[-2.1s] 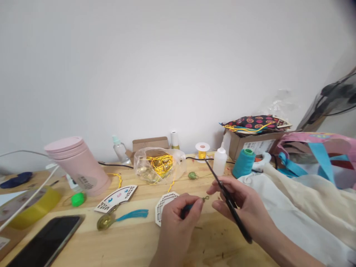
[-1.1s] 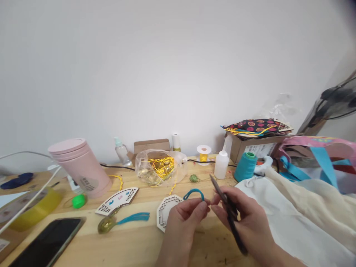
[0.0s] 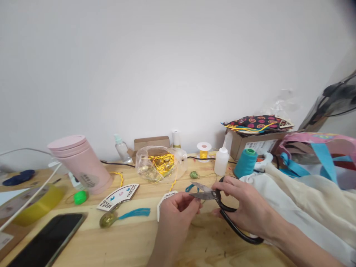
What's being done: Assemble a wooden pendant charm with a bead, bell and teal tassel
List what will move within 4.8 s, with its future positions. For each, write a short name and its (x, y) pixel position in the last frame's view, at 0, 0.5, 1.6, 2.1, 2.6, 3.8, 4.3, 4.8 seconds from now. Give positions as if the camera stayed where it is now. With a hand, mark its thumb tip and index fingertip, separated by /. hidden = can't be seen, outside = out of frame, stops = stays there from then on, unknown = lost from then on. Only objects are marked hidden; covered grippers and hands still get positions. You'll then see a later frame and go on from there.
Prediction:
black-handled scissors: (225, 207) (226, 208) (226, 209) (227, 209) (231, 198) (243, 197) (227, 206) (249, 181)
teal tassel with gold loop: (191, 187) (188, 187) (192, 192) (193, 190) (200, 186) hidden (197, 191) (187, 187)
left hand: (202, 197)/(203, 202) (201, 200)/(201, 196) (201, 200)/(203, 199) (200, 199)/(201, 205) (200, 197)/(200, 203) (208, 199)/(215, 209) (194, 192)/(192, 192) (180, 187)/(181, 184)
right hand: (218, 210)/(212, 190) (218, 210)/(213, 194) (217, 210)/(216, 201) (217, 212)/(216, 203) (219, 196)/(227, 199) (210, 205)/(210, 214) (236, 207)/(224, 198) (238, 185)/(230, 168)

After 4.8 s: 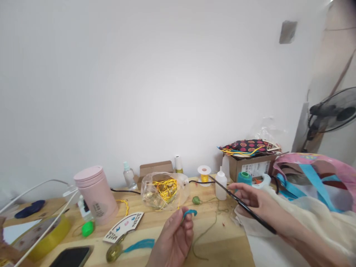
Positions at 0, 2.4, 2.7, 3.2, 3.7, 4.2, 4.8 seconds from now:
black-handled scissors: (242, 204) (238, 231) (236, 232) (241, 225) (242, 224) (242, 225) (255, 211)
teal tassel with gold loop: (190, 212) (193, 214) (198, 220) (200, 206) (205, 209) (203, 208) (199, 219)
left hand: (184, 213)/(185, 209) (189, 225)/(194, 199) (195, 232)/(200, 204) (200, 219)/(198, 212) (202, 222)/(212, 239) (199, 221)/(209, 232) (198, 220)/(205, 237)
right hand: (235, 208)/(227, 192) (231, 205)/(217, 260) (227, 207)/(215, 248) (233, 203)/(216, 229) (233, 205)/(220, 225) (229, 208)/(222, 227) (236, 193)/(232, 207)

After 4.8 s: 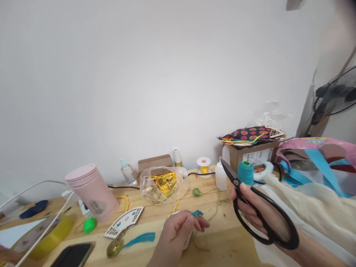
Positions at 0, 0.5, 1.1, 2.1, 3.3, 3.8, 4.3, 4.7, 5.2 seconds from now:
black-handled scissors: (256, 205) (238, 235) stops
teal tassel with gold loop: (197, 214) (201, 215) (217, 227) (200, 247) (220, 215) (214, 247) (215, 229) (218, 205) (197, 213)
left hand: (195, 215)/(203, 232) (197, 218)/(203, 236) (203, 223)/(206, 213) (202, 216)/(205, 227) (198, 214)/(202, 219) (216, 227)/(220, 245) (220, 225)/(221, 235) (197, 211)/(204, 222) (206, 220)/(208, 217)
right hand: (235, 185)/(231, 200) (234, 229)/(223, 216) (211, 223)/(217, 248) (202, 229)/(200, 240) (228, 191)/(230, 200) (214, 214)/(221, 230) (215, 214)/(225, 229) (226, 193)/(228, 203) (211, 235)/(207, 232)

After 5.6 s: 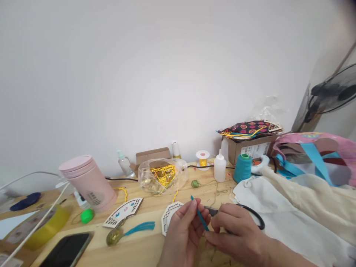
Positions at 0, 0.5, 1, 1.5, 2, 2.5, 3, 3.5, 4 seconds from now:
black-handled scissors: (235, 218) (233, 224) (245, 196) (230, 218) (229, 222) (229, 222) (235, 210) (235, 221) (237, 223)
teal tassel with gold loop: (200, 215) (195, 204) (196, 204) (193, 203) (190, 213) (191, 213) (198, 205) (192, 216) (194, 218)
left hand: (197, 202)/(199, 201) (200, 201)/(202, 206) (200, 201)/(202, 208) (200, 203)/(202, 203) (203, 206)/(207, 208) (203, 206)/(208, 213) (203, 203)/(207, 210) (204, 209)/(210, 209) (207, 210)/(213, 211)
right hand: (207, 240)/(208, 240) (243, 223)/(228, 216) (228, 196)/(219, 190) (218, 232)/(213, 204) (216, 232)/(216, 215) (218, 228)/(217, 212) (219, 216)/(221, 211) (223, 234)/(219, 213) (224, 236)/(225, 220)

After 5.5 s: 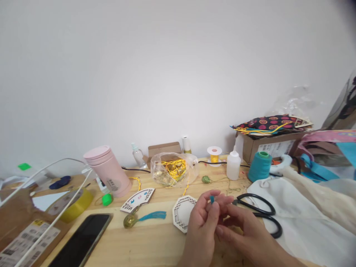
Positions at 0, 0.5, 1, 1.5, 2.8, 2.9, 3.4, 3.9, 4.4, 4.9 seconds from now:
teal tassel with gold loop: (212, 202) (223, 198) (210, 202) (227, 196) (238, 237) (236, 240) (247, 204) (228, 223) (226, 210) (225, 214)
left hand: (216, 200)/(219, 193) (204, 191)/(205, 183) (209, 196)/(201, 187) (192, 188)/(195, 181) (238, 218)/(253, 231) (236, 219)/(246, 235) (230, 220)/(232, 236) (228, 208)/(232, 212) (224, 206)/(222, 202) (212, 197)/(212, 198)
right hand: (214, 224)/(209, 222) (225, 208)/(227, 212) (226, 210)/(218, 208) (242, 187)/(238, 191) (233, 210)/(227, 198) (234, 207)/(230, 195) (252, 181)/(249, 171) (233, 204)/(225, 196) (225, 215)/(227, 221) (239, 235)/(240, 230)

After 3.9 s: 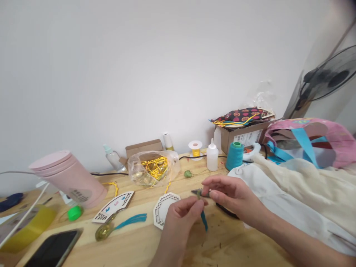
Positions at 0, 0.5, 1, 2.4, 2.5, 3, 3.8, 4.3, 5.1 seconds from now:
teal tassel with gold loop: (204, 216) (203, 204) (202, 208) (202, 222) (206, 222) (193, 202) (197, 210) (214, 225) (210, 215)
left hand: (204, 202)/(208, 204) (200, 200)/(199, 196) (188, 193)/(189, 195) (197, 207)/(198, 208) (204, 211)/(204, 213) (185, 193)/(185, 192) (187, 192)/(186, 190) (210, 209)/(211, 206) (212, 222)/(216, 223)
right hand: (208, 197)/(201, 190) (202, 209)/(204, 213) (214, 225)/(215, 220) (211, 224)/(207, 223) (208, 217)/(206, 224) (222, 233)/(225, 239) (212, 226)/(212, 227) (204, 203)/(199, 197) (207, 194)/(213, 200)

